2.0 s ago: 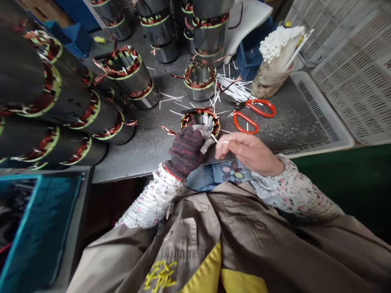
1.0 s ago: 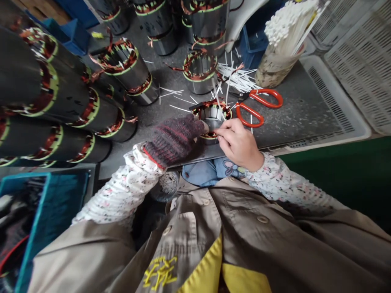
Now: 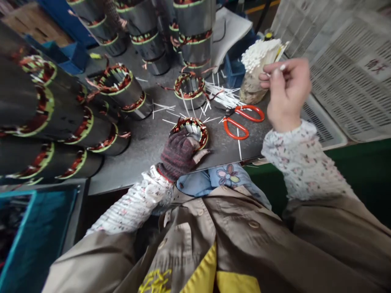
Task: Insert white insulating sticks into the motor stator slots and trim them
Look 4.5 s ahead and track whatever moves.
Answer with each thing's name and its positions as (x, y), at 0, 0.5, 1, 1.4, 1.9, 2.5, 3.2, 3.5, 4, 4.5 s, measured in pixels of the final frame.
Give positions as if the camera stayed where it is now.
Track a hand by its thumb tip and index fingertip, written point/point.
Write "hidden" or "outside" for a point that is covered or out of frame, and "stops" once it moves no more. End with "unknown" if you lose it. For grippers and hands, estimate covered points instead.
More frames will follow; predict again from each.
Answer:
red-handled scissors: (237, 117) (237, 117) (237, 117) (237, 117) (237, 117) (237, 117) (237, 117) (235, 122) (231, 136) (229, 143)
white insulating stick: (275, 71) (214, 156) (197, 145) (200, 150) (201, 150) (199, 152) (192, 137) (189, 144) stops
left hand: (206, 151)/(197, 149) (205, 151)/(196, 131) (198, 151)/(191, 129) (199, 147)/(202, 146) (199, 148)/(203, 146) (199, 151)/(203, 147) (199, 148)/(195, 127) (207, 156)/(200, 141) (201, 164)/(193, 152) (201, 163)/(192, 155)
right hand: (273, 75)/(268, 77) (228, 163)/(229, 172) (205, 150)/(208, 157) (206, 148)/(209, 156) (205, 148)/(210, 155) (201, 150)/(209, 154) (197, 107)/(204, 125) (229, 132)/(228, 126) (224, 137)/(220, 122) (227, 144)/(221, 135)

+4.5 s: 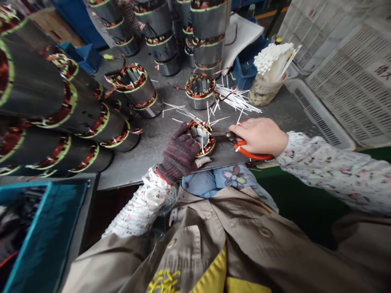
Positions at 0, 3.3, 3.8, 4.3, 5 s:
copper-wound motor stator: (199, 139) (114, 60) stops
copper-wound motor stator: (200, 91) (161, 148) (193, 137) (195, 136) (196, 135)
red-handled scissors: (238, 142) (246, 122) stops
left hand: (212, 160)/(202, 152) (168, 164)/(156, 143) (208, 153)/(201, 146) (219, 171)/(219, 166) (210, 145)/(206, 142)
right hand: (238, 142)/(231, 134) (198, 109)/(196, 109) (265, 73)/(268, 75) unknown

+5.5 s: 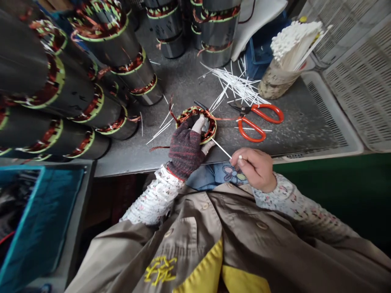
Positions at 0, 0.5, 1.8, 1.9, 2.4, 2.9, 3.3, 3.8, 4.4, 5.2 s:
copper-wound motor stator: (197, 128) (196, 128) (194, 128) (196, 127) (202, 129) (204, 128) (205, 124) (209, 123) (207, 128) (205, 127)
white insulating stick: (222, 150) (215, 138) (219, 134) (214, 140) (208, 109) (211, 104) (211, 104) (211, 104) hidden hidden
left hand: (216, 143)/(206, 118) (209, 136)/(210, 134) (209, 138)/(207, 136) (209, 138)/(206, 138) (215, 147)/(214, 132) unknown
right hand: (236, 158)/(234, 166) (217, 137)/(217, 146) (228, 137)/(231, 148) (231, 139)/(236, 151) (209, 125)/(207, 129) (208, 143)/(208, 136) (211, 140)/(213, 136) (208, 143)/(213, 140) (282, 58)/(280, 57) (254, 157)/(246, 163)

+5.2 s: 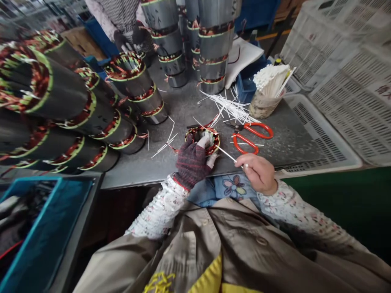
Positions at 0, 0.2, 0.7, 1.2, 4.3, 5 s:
white insulating stick: (228, 155) (226, 156) (215, 152) (213, 152) hidden hidden
left hand: (216, 152)/(211, 138) (217, 154)/(210, 132) (211, 149)/(213, 145) (213, 151)/(215, 146) (217, 153)/(211, 148) (217, 154)/(210, 134)
right hand: (246, 169)/(240, 174) (237, 162)/(234, 170) (219, 151)/(217, 160) (216, 151)/(219, 160) (262, 126)/(258, 127) (227, 159)/(226, 166)

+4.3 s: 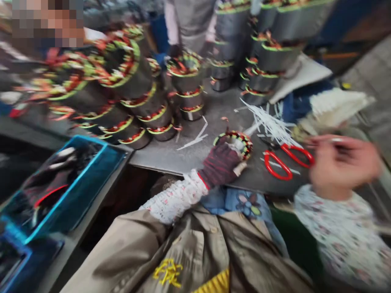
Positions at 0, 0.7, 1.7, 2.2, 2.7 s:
white insulating stick: hidden (264, 170) (243, 167) (253, 158) (259, 152)
left hand: (248, 166)/(241, 159) (247, 167)/(247, 145) (249, 165)/(251, 160) (250, 158)/(253, 145) (253, 172)/(249, 149)
right hand: (318, 154)/(310, 154) (261, 176)/(256, 183) (255, 169)/(257, 177) unknown

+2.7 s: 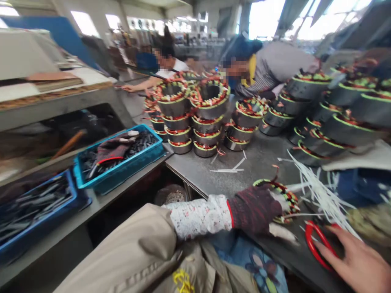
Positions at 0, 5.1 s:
copper-wound motor stator: (275, 201) (240, 82)
red-handled scissors: (321, 236) (313, 225)
left hand: (290, 234)/(291, 205) (307, 186)/(311, 180)
right hand: (323, 243)/(319, 237) (293, 233)/(289, 228)

